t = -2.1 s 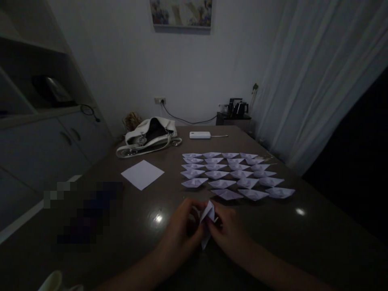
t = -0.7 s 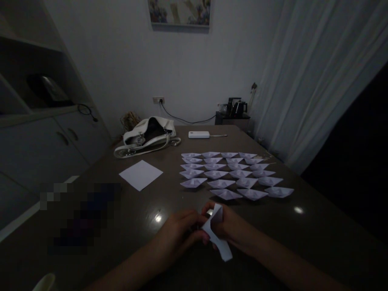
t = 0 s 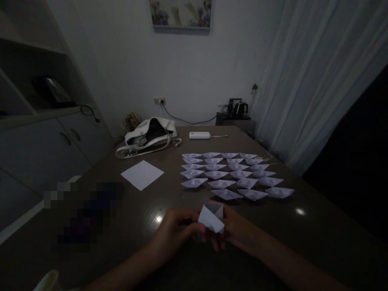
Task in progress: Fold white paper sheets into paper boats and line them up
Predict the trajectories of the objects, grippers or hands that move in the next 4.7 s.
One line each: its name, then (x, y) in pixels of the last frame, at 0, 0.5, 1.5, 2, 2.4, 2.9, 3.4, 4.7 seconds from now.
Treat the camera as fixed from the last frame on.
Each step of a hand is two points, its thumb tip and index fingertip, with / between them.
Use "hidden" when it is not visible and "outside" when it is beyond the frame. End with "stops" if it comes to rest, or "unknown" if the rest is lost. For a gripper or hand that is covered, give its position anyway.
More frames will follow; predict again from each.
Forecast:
white folded paper boat: (212, 218) (206, 205) (207, 219) (202, 212) (202, 218) (205, 225) (202, 214) (198, 228)
left hand: (209, 224)/(204, 233) (201, 213)/(202, 220) (202, 218)/(198, 228) (199, 206)/(196, 217) (200, 214)/(199, 204) (203, 218)/(204, 214) (200, 216)/(199, 206) (195, 230)/(204, 229)
right hand: (203, 217)/(201, 214) (203, 214)/(204, 209) (206, 208)/(204, 216) (206, 212)/(209, 211) (206, 215)/(208, 219) (207, 216)/(206, 218) (203, 217)/(203, 198) (205, 230)/(201, 209)

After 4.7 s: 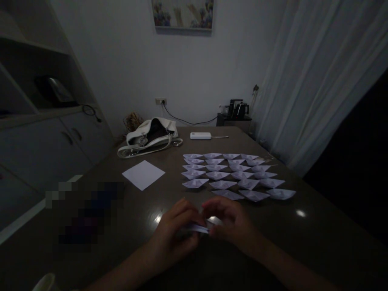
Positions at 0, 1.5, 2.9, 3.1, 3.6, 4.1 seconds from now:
white folded paper boat: (199, 229) (208, 224) (204, 226) stops
left hand: (196, 230)/(205, 230) (204, 212)/(195, 222) (195, 225)/(196, 222) (195, 225)/(194, 223) (193, 225)/(194, 225) (193, 227)/(198, 234)
right hand: (206, 230)/(202, 210) (210, 205)/(209, 210) (211, 227)/(212, 224) (212, 230)/(211, 223) (212, 230)/(210, 227) (214, 229)/(208, 235)

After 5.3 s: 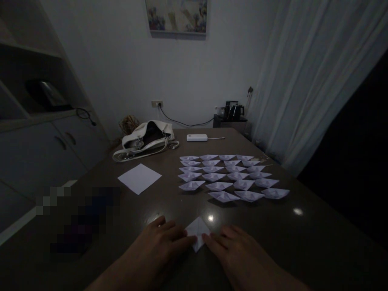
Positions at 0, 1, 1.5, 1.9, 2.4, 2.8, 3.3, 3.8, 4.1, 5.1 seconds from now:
white folded paper boat: (198, 233) (200, 231) (205, 233) (206, 245) (205, 244) (205, 241) (205, 240) (207, 241) (205, 240) (201, 189)
left hand: (179, 252)/(199, 241) (191, 228)/(194, 223) (192, 229)/(199, 233) (196, 254)/(198, 255) (193, 248)/(196, 259) (195, 242)/(196, 245) (193, 238)/(198, 237) (192, 238)/(201, 234) (192, 239)/(199, 231) (202, 196)/(205, 191)
right hand: (220, 265)/(202, 243) (205, 253)/(195, 234) (212, 230)/(208, 233) unknown

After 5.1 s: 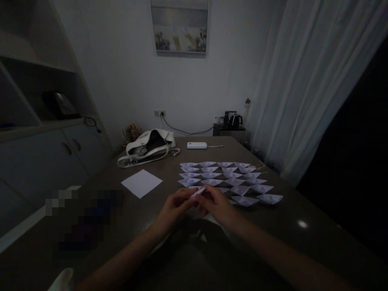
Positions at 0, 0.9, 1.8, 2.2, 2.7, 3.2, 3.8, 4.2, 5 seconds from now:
white folded paper boat: (199, 192) (200, 211) (195, 206) (196, 215) (193, 194) (193, 199) (196, 199) (197, 202) (193, 203)
left hand: (199, 198)/(203, 195) (200, 216)/(203, 199) (199, 208)/(193, 213) (197, 211)/(196, 217) (183, 192)/(185, 195) (186, 198)/(186, 197) (184, 201)/(189, 203) (191, 205)/(191, 209) (193, 206)/(186, 208)
right hand: (194, 195)/(195, 197) (195, 208)/(200, 205) (195, 203)/(200, 207) (192, 209)/(196, 212) (203, 192)/(205, 196) (201, 195)/(202, 198) (203, 192)/(206, 196) (202, 193)/(205, 198) (194, 201)/(196, 206)

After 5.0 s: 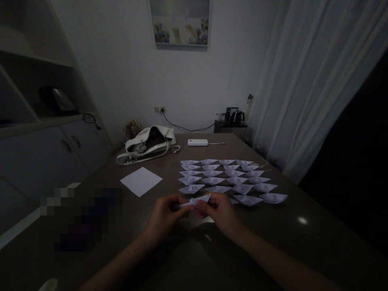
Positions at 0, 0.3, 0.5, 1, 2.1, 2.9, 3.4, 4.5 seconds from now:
white folded paper boat: (194, 203) (193, 205) (195, 209) (195, 204) (192, 208) (192, 207) (191, 193) (195, 208)
left hand: (194, 206)/(187, 208) (196, 208)/(190, 201) (198, 216)/(194, 219) (194, 202)/(196, 214) (198, 210)/(193, 209) (189, 206)/(195, 200) (187, 200)/(190, 197) (187, 211)/(187, 209)
right hand: (195, 201)/(197, 206) (195, 202)/(198, 208) (193, 208)/(197, 216) (196, 205)/(198, 203) (194, 209)/(197, 197) (204, 190)/(198, 193) (204, 192)/(194, 191) (200, 204)/(198, 208)

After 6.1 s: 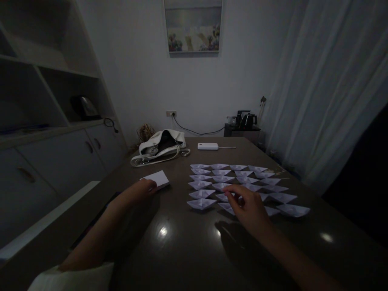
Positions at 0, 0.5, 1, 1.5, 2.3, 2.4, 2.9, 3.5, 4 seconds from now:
flat white paper sheet: (154, 182) (162, 190) (163, 194) (161, 195) (161, 194) (162, 194) (161, 198) stops
left hand: (155, 190)/(155, 194) (157, 199)/(159, 203) (153, 212)/(160, 202) (146, 211)/(154, 200) (176, 202)/(172, 195) (174, 202)/(171, 195) (172, 208)/(172, 195) (171, 195)/(171, 192) (174, 204)/(168, 202)

